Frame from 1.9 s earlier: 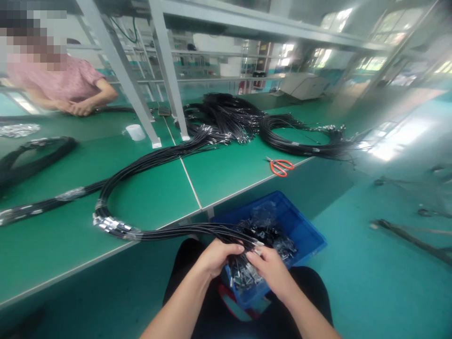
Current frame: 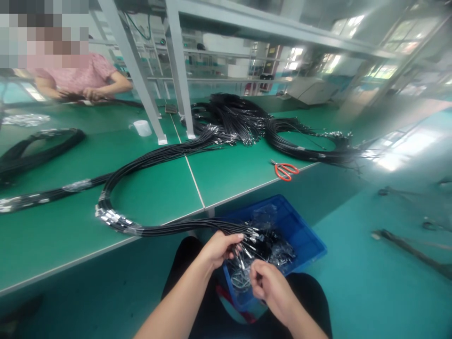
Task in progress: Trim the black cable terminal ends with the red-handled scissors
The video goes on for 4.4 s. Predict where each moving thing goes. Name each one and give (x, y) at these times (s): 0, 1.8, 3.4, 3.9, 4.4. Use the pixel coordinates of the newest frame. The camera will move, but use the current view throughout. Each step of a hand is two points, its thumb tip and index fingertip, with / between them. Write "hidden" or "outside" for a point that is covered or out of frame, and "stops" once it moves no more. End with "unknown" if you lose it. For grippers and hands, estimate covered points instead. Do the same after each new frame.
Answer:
black cable bundle with white labels: (114, 218) (111, 229) (140, 225) (161, 229) (145, 223)
left hand: (241, 235)/(244, 238) (200, 270)/(210, 242) (206, 188)/(203, 187) (136, 187)/(130, 183) (211, 195)/(205, 191)
right hand: (253, 264)/(254, 279) (272, 241)/(269, 241) (235, 185)/(236, 185) unknown

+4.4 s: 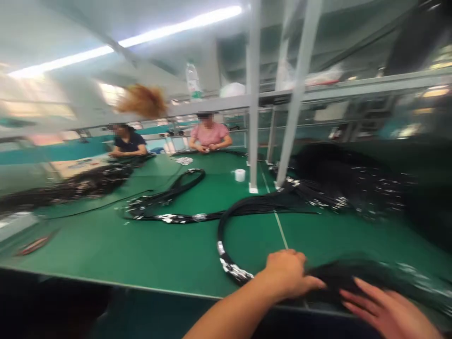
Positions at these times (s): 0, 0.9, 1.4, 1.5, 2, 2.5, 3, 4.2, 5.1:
black cable bundle with white labels: (237, 271) (252, 264) (251, 263) (253, 264) (266, 267) (266, 263) (265, 263) (284, 275) (284, 275)
red-handled scissors: outside outside outside outside outside outside outside (428, 307) hidden
left hand: (320, 282)/(305, 265) (317, 262)/(312, 262) (307, 250)/(296, 246) (309, 251)/(300, 247) (330, 275)/(329, 272) (358, 303)/(361, 302) (369, 302)/(367, 306) outside unknown

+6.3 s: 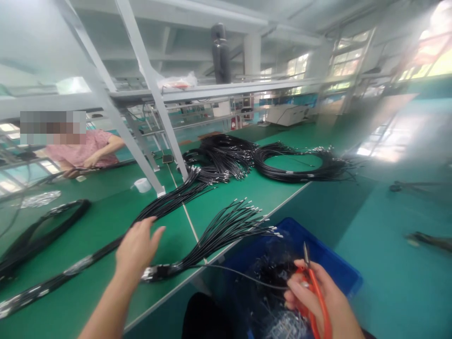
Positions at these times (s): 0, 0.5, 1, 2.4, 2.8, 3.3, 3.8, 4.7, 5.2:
red-handled scissors: (314, 287) (314, 268) (314, 278) (299, 277) (299, 273) (301, 272) (302, 270) (300, 288) (304, 288)
single black cable: (247, 276) (231, 276) (235, 271) (224, 265) (218, 262) (224, 275) (224, 275) (222, 270) (226, 269)
left hand: (163, 229)/(157, 223) (280, 284)/(286, 281) (284, 275)/(287, 282) (266, 260)/(267, 264) (260, 260)/(269, 260) (275, 284)/(279, 284) (276, 277)/(273, 282) (271, 269)/(271, 275) (274, 273)/(280, 279)
right hand: (288, 275)/(296, 265) (296, 265)/(302, 253) (290, 264)/(299, 255) (286, 265)/(287, 256) (285, 259)/(287, 252) unknown

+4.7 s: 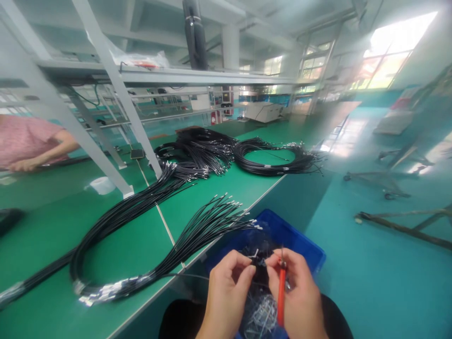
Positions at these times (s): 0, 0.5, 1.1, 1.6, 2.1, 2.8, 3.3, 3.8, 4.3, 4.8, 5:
red-handled scissors: (282, 282) (286, 282) (278, 277) (274, 287) (272, 290) (278, 295) (277, 288) (287, 283) (285, 273) (279, 287) (286, 293)
single black cable: (202, 277) (206, 275) (202, 276) (197, 273) (204, 268) (205, 267) (208, 266) (211, 266) (210, 271) (203, 271) (203, 271)
left hand: (253, 267)/(254, 273) (257, 270)/(262, 276) (258, 268)/(252, 276) (249, 259)/(246, 263) (252, 262)/(250, 262) (254, 260)/(252, 262) (256, 261)/(257, 265) (258, 261)/(260, 264) (261, 267)/(265, 273) (253, 262)/(253, 266) (252, 261)/(253, 265)
right hand: (270, 263)/(275, 253) (267, 262)/(276, 250) (261, 261)/(266, 249) (265, 279)/(266, 259) (252, 288)/(250, 285) (261, 293)/(260, 294) (263, 282)/(260, 286) (267, 285)/(273, 267) (263, 258)/(271, 250) (262, 290)/(262, 271) (278, 307)/(264, 292)

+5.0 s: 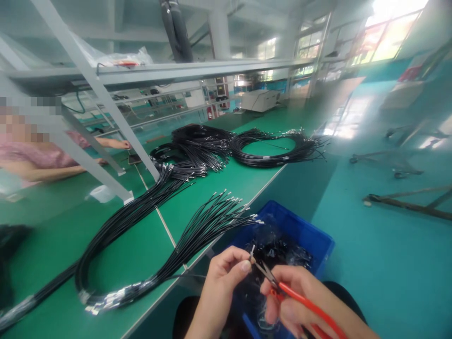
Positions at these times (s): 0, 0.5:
right hand: (280, 309)/(266, 292) (274, 290)/(261, 285)

